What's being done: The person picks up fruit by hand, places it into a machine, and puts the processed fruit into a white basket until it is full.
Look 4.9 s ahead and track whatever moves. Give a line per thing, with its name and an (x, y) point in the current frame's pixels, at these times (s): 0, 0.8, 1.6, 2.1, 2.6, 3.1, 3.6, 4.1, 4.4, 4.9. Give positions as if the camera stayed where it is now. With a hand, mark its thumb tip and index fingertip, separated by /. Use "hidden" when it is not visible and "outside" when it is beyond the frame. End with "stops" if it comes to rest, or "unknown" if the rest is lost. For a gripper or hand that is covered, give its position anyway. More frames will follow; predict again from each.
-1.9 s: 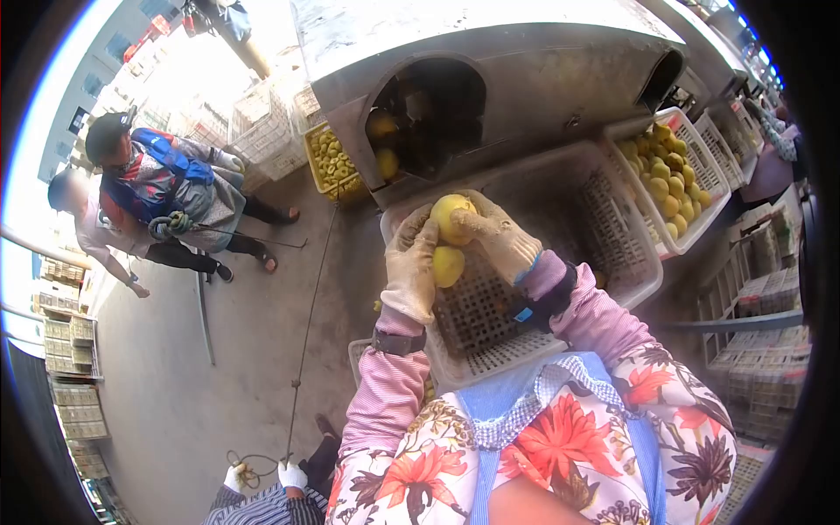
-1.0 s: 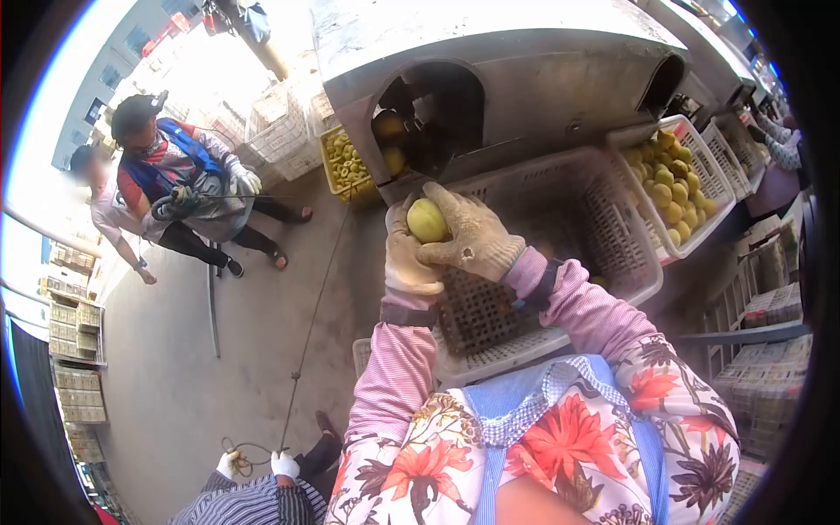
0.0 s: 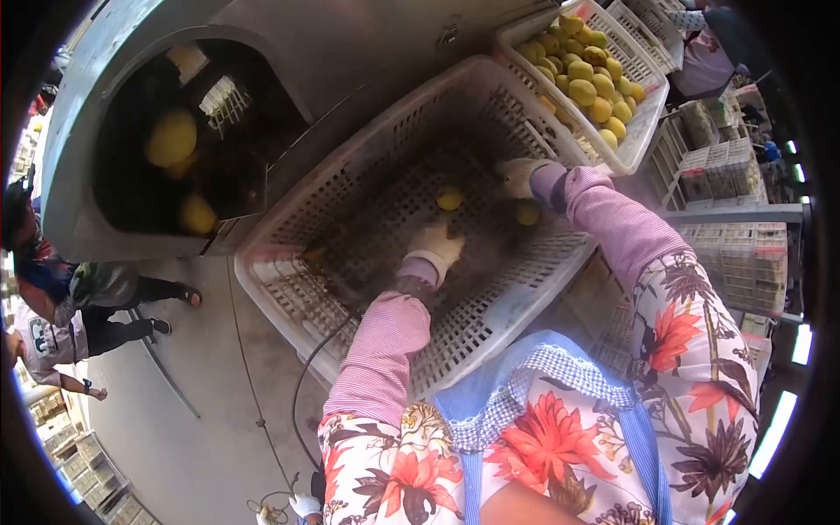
yellow peach: (526, 214) (394, 197) (188, 194) hidden hidden hidden hidden hidden hidden hidden
yellow peach: (449, 198) (402, 246) (289, 328) (251, 338) (288, 299) (200, 161) hidden hidden hidden hidden
split yellow peach: hidden hidden (390, 360) (390, 360) (390, 360) (390, 360) hidden hidden hidden (388, 298)
left hand: (458, 240)/(446, 212) (389, 215)/(388, 199) (318, 334)/(264, 295) (265, 351)/(243, 315) (256, 323)/(273, 286) (277, 313)/(286, 294) (378, 274)/(377, 268) (411, 325)/(398, 314) (421, 331)/(401, 316) (354, 284)/(349, 247)
right hand: (497, 197)/(503, 180) (413, 219)/(384, 170) (209, 198)/(206, 129) (151, 276)/(162, 190) (293, 341)/(266, 289) (192, 193)/(185, 144) (253, 210)/(246, 176) (383, 245)/(384, 234) (406, 231)/(406, 221) (408, 309)/(384, 238)

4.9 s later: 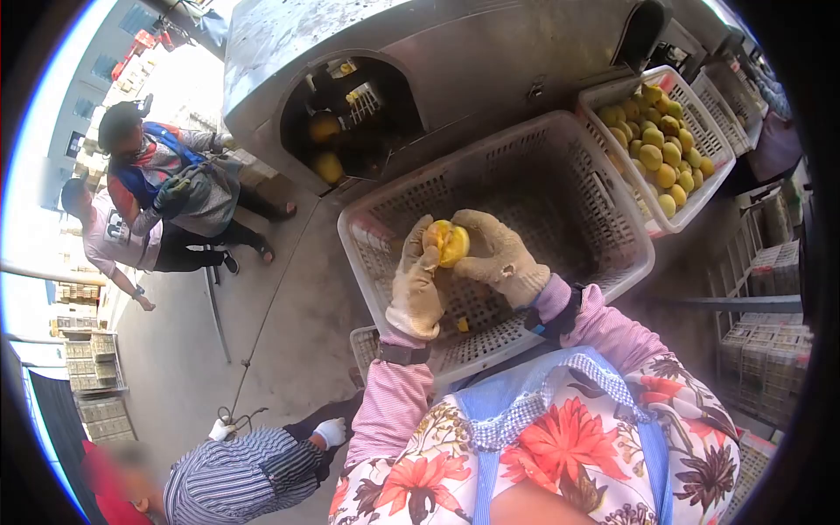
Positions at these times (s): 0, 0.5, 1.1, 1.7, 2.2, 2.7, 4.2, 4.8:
empty white plastic crate: (496, 243) (496, 243) (496, 243) (496, 243) (496, 243) (458, 278) (403, 481) (420, 519)
split yellow peach: (445, 243) (336, 179) hidden hidden hidden hidden hidden hidden
left hand: (427, 242)/(431, 220) (362, 240)/(361, 218) (344, 274)/(346, 261) (312, 364)/(309, 358) (381, 411)/(379, 408) (383, 368)/(373, 355) outside/(464, 515) outside/(453, 519)
right hand: (457, 265)/(456, 219) (363, 192)/(369, 145) (333, 110)/(338, 98) (424, 332)/(414, 316) (544, 233)/(542, 201) (618, 197)/(619, 196) (450, 348)/(443, 343) (449, 430)/(448, 409)

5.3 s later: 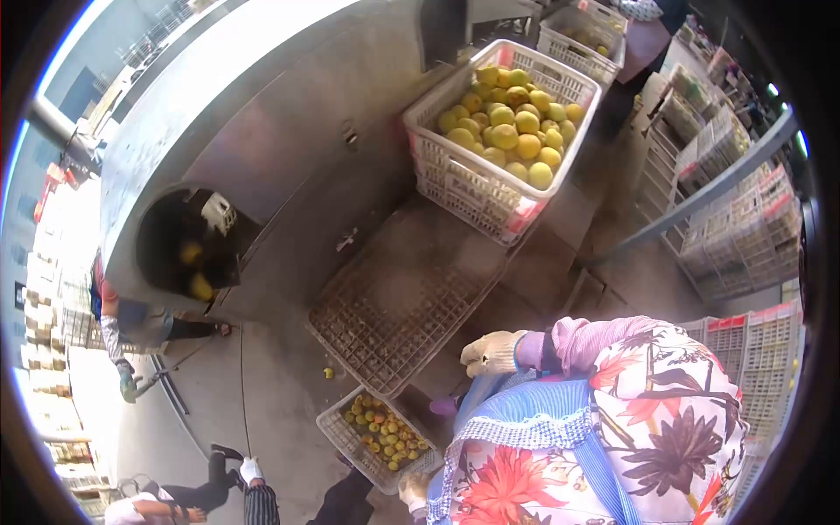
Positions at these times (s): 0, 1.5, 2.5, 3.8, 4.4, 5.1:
white crate full of peaches: (505, 131) (502, 135) (477, 173) (463, 183) stops
cut orange peach: hidden hidden hidden (443, 132) (362, 107) hidden
pale yellow peach: hidden hidden hidden (435, 147) (381, 173) (385, 174)
left hand: (404, 471)/(405, 467) (451, 131)/(446, 139) (452, 190)/(444, 196) (431, 147)/(426, 140) (376, 168)/(378, 169) (374, 177)/(384, 164)
right hand: (472, 373)/(467, 361) (556, 76)/(558, 80) (501, 99)/(504, 104) (446, 116)/(433, 131) (370, 119)/(363, 97) (360, 97)/(358, 83)

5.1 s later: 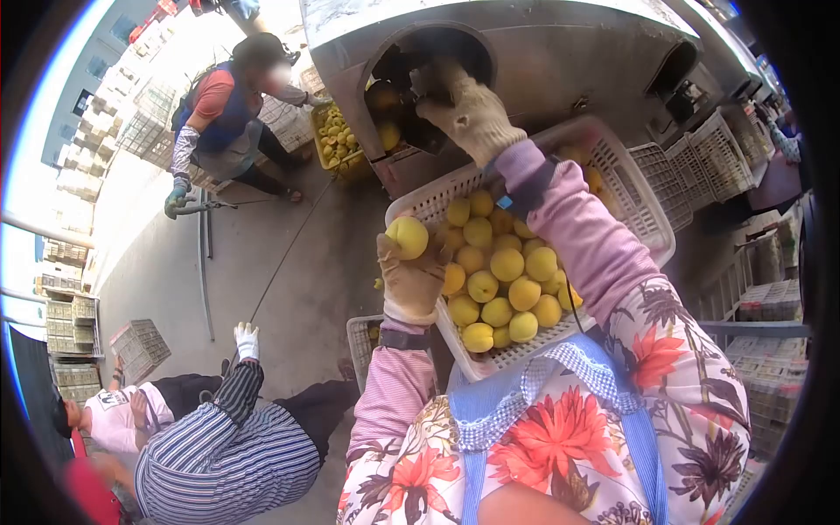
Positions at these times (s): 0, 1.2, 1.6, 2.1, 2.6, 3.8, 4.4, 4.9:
yellow peach: hidden hidden (555, 192) (467, 214) (437, 125) hidden hidden hidden
pale green-yellow peach: hidden hidden hidden hidden hidden hidden (421, 257) (427, 203)
yellow peach: hidden hidden hidden hidden hidden hidden (445, 297) (449, 245)
left hand: (386, 237)/(413, 220) (461, 286)/(457, 270) (478, 261)/(489, 243) (455, 223)/(458, 217) (422, 181)/(419, 175) (487, 238)/(484, 232) (427, 260)/(405, 244) (426, 210)/(408, 190)
right hand: (425, 106)/(440, 75) (536, 158)/(549, 134) (554, 218)/(560, 169) (481, 237)/(463, 197) (434, 132)/(440, 110) (533, 208)/(537, 205) (456, 220)/(452, 213) (474, 228)/(467, 193)

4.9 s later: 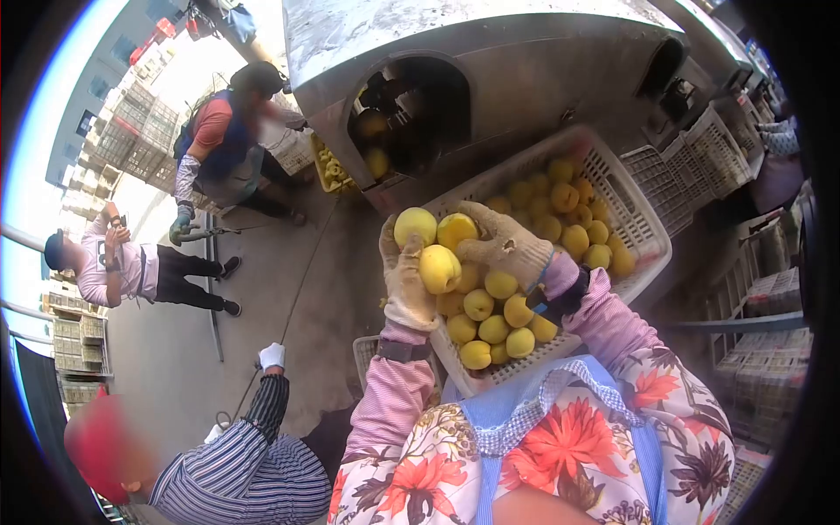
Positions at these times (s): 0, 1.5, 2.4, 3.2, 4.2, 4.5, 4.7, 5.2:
pale green-yellow peach: (415, 228) (464, 248) hidden hidden hidden hidden hidden hidden
yellow peach: (438, 268) (456, 301) (405, 237) hidden hidden hidden hidden hidden
golden peach: hidden hidden hidden hidden (498, 228) (448, 195) (402, 145) hidden
golden peach: hidden hidden hidden hidden (442, 240) (386, 249) (362, 240) (386, 243)
pale yellow peach: hidden hidden hidden hidden (478, 258) (427, 263) (407, 253) (400, 249)
left hand: (414, 235)/(398, 216) (452, 261)/(448, 227) (425, 237)/(395, 215) (530, 308)/(523, 277) (409, 252)/(458, 228) (357, 265)/(403, 233) (330, 261)/(376, 225) (413, 253)/(373, 228)
right hand: (460, 251)/(453, 216) (469, 285)/(455, 219) (391, 160)/(401, 122) (408, 125)/(416, 97) (500, 249)/(498, 209) (440, 213)/(455, 183) (397, 160)/(409, 122) (375, 274)/(372, 225)

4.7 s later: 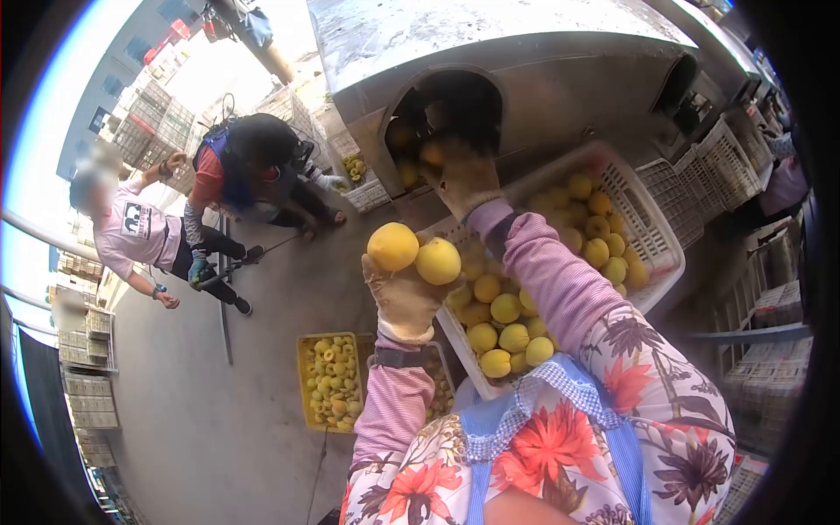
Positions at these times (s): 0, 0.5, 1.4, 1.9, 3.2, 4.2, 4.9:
golden peach: (392, 247) (416, 251) hidden hidden hidden hidden hidden
pale yellow peach: (437, 261) (430, 257) (418, 250) (426, 150) hidden hidden hidden
yellow peach: hidden hidden hidden hidden (466, 267) (437, 197) hidden
left hand: (359, 266)/(406, 232) (441, 261)/(402, 235) (439, 262)/(427, 243) (442, 262)/(438, 248) (505, 265)/(478, 245) (430, 237)/(455, 230) (511, 316)/(509, 295)
right hand: (426, 168)/(440, 131) (408, 280)/(404, 232) (419, 211)/(426, 163) (419, 165)/(437, 123) (498, 283)/(496, 226) (426, 221)/(443, 173) (545, 210)/(546, 194)

